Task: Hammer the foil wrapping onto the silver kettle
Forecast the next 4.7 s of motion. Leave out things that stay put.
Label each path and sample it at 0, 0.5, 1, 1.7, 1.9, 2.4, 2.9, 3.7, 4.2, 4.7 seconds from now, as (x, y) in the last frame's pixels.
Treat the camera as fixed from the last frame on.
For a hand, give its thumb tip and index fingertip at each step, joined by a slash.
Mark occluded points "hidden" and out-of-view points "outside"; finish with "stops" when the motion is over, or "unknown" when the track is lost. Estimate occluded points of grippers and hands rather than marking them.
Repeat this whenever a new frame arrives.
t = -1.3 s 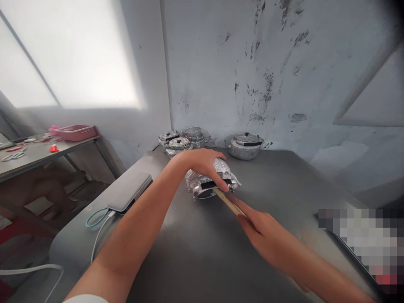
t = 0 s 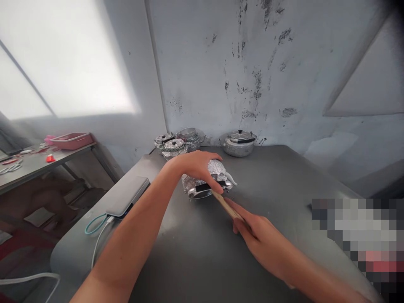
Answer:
foil-wrapped silver kettle: (205, 178) (205, 178) (204, 178) (204, 178) (204, 178) (204, 178) (204, 178) (207, 176) (213, 176) (213, 177)
wooden-handled hammer: (234, 215) (233, 214) (232, 211) (232, 210) (231, 211) (231, 209) (229, 212) (236, 205) stops
left hand: (220, 191)/(223, 159) (220, 190)/(223, 159) (219, 190)/(223, 159) (219, 190)/(223, 160) (219, 190)/(223, 159) (219, 190)/(224, 159) (220, 191)/(223, 160) (230, 187)/(221, 158) (240, 189)/(226, 157) (232, 194)/(225, 159)
right hand: (238, 217)/(223, 200) (237, 217)/(225, 199) (236, 217)/(225, 198) (236, 215)/(225, 196) (235, 216)/(223, 200) (235, 216)/(225, 198) (233, 217)/(224, 196) (239, 211)/(230, 195) (241, 211)/(231, 195) (240, 213)/(228, 197)

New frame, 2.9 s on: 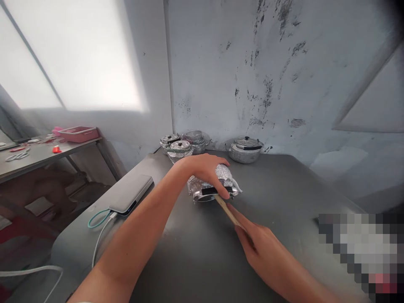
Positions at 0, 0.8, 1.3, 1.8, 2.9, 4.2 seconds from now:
foil-wrapped silver kettle: (210, 183) (213, 181) (219, 181) stops
wooden-handled hammer: (234, 219) (240, 212) (243, 214) (241, 215) (239, 217) (236, 213)
left hand: (227, 197)/(230, 165) (237, 193)/(228, 164) (246, 196)/(232, 163) (239, 201)/(231, 165) stops
right hand: (238, 225)/(228, 202) (244, 218)/(234, 201) (246, 218)/(235, 202) (245, 220)/(232, 203) (241, 219)/(229, 201) (240, 220)/(230, 200)

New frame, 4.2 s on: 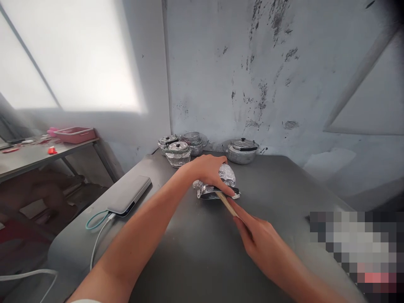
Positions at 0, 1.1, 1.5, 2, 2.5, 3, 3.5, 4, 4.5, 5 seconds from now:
wooden-handled hammer: (233, 212) (231, 214) (230, 214) (239, 216) (235, 215) (231, 208) (233, 224) (232, 215) (236, 202) (235, 209)
left hand: (235, 197)/(227, 164) (236, 198)/(227, 166) (236, 198)/(227, 166) (232, 194)/(227, 165) (234, 197)/(228, 165) (232, 196)/(226, 166) (237, 194)/(226, 162) (235, 192)/(222, 162) (228, 180)/(219, 161) (236, 198)/(229, 166)
right hand: (237, 219)/(227, 199) (236, 219)/(223, 200) (236, 220)/(223, 201) (236, 221)/(233, 211) (239, 221)/(224, 208) (230, 207)/(226, 213) (225, 215)/(223, 226) (239, 221)/(243, 231) (245, 208)/(256, 224) (239, 211)/(246, 233)

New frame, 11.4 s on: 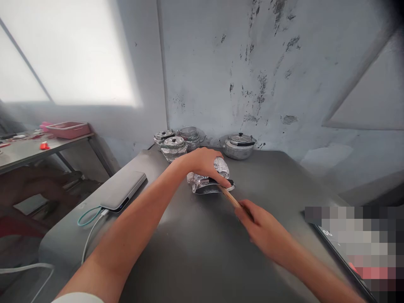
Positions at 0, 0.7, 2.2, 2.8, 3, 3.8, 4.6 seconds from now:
wooden-handled hammer: (236, 205) (233, 207) (231, 204) (228, 208) (227, 208) (228, 207) (229, 204)
right hand: (236, 208)/(242, 222) (236, 212)/(241, 224) (232, 208)/(237, 225) (231, 210)/(237, 230) (231, 212)/(236, 229) (234, 215)/(236, 227) (235, 210)/(239, 225)

